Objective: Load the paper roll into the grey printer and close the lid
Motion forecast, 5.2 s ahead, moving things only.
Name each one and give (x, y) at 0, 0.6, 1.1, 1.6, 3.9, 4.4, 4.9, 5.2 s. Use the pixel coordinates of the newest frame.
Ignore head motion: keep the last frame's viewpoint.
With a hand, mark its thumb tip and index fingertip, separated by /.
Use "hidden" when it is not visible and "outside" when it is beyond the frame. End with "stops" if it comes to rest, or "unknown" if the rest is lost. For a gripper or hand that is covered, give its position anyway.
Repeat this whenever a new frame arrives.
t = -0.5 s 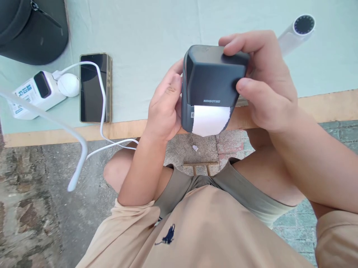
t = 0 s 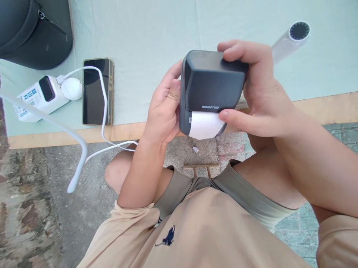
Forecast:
grey portable printer with hinged lid: (211, 92) (211, 87) (206, 88) (209, 84) (207, 88) (206, 84) (210, 85) (210, 88)
thick white paper roll with narrow core: (207, 124) (212, 89) (212, 91) hidden (253, 69) stops
thin white paper roll with wide black core: (291, 41) (291, 41) (291, 41) (291, 41) (216, 70) (200, 90) (211, 97) (210, 108)
left hand: (180, 70)/(196, 59) (195, 85)/(199, 56) (198, 84)/(205, 60) (192, 78)/(200, 58) (193, 84)/(196, 61) (197, 93)/(197, 64) (206, 114)/(196, 63) (208, 115)/(194, 58)
right hand: (223, 117)/(221, 59) (275, 1)/outside (219, 93)/(213, 73) unknown

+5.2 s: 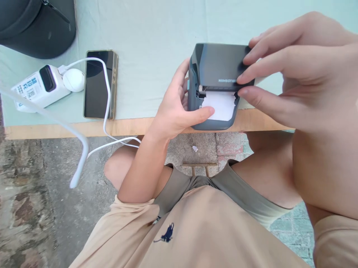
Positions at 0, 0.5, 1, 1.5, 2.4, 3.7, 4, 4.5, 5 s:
grey portable printer with hinged lid: (217, 86) (216, 86) (215, 87) (218, 84) (219, 78) (214, 78) (213, 77) stops
thick white paper roll with narrow core: (262, 68) (262, 68) (262, 68) (262, 68) (262, 68) (262, 68) (262, 68) (262, 64) (241, 71)
thin white paper roll with wide black core: (218, 104) (218, 109) (213, 116) (215, 116) (221, 85) (321, 39) (300, 49) stops
left hand: (215, 112)/(201, 54) (215, 115)/(201, 55) (206, 91)/(208, 65) (186, 64)/(208, 46) (202, 75)/(214, 64) (199, 70)/(209, 63) (199, 69)/(208, 62) (201, 69)/(211, 65) (198, 72)/(207, 61)
right hand: (246, 99)/(242, 82) (242, 103)/(234, 98) (236, 101)/(230, 66) (234, 107)/(240, 66) outside/(274, 45) (309, 42)/(316, 17) (295, 65)/outside (257, 83)/(272, 32) unknown

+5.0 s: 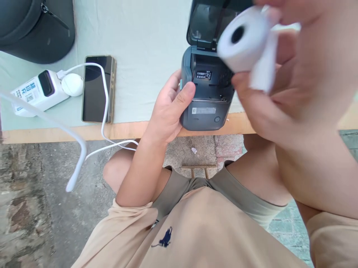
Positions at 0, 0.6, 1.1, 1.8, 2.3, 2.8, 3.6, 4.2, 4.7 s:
grey portable printer with hinged lid: (208, 80) (203, 82) (207, 81) (211, 79) (210, 88) (208, 90) (208, 82) (211, 85) (205, 81)
thick white paper roll with narrow core: (232, 79) (202, 88) (209, 92) (211, 94) (209, 120) (208, 120) (212, 87) (218, 86) (299, 56)
left hand: (193, 79)/(201, 68) (188, 80)/(196, 70) (204, 103)/(199, 74) (206, 102)/(201, 77) (206, 98)/(204, 73) (180, 70)/(204, 74) (197, 79)/(201, 70) (196, 82)/(203, 69) (187, 76)/(197, 66)

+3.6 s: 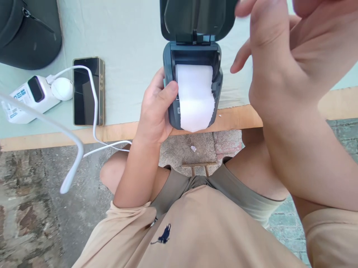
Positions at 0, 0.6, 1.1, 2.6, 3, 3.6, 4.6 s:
grey portable printer with hinged lid: (193, 78) (196, 81) (190, 78) (191, 79) (193, 82) (190, 79) (196, 85)
thick white paper roll with narrow core: (195, 83) (203, 82) (284, 44) (240, 70) stops
thin white paper roll with wide black core: hidden hidden hidden hidden (207, 58) (194, 88) (202, 107)
left hand: (179, 76)/(186, 66) (179, 79)/(187, 64) (169, 73)/(181, 62) (175, 75)/(185, 64) (178, 76)/(185, 62) (187, 94)/(183, 65) (196, 115)/(186, 68)

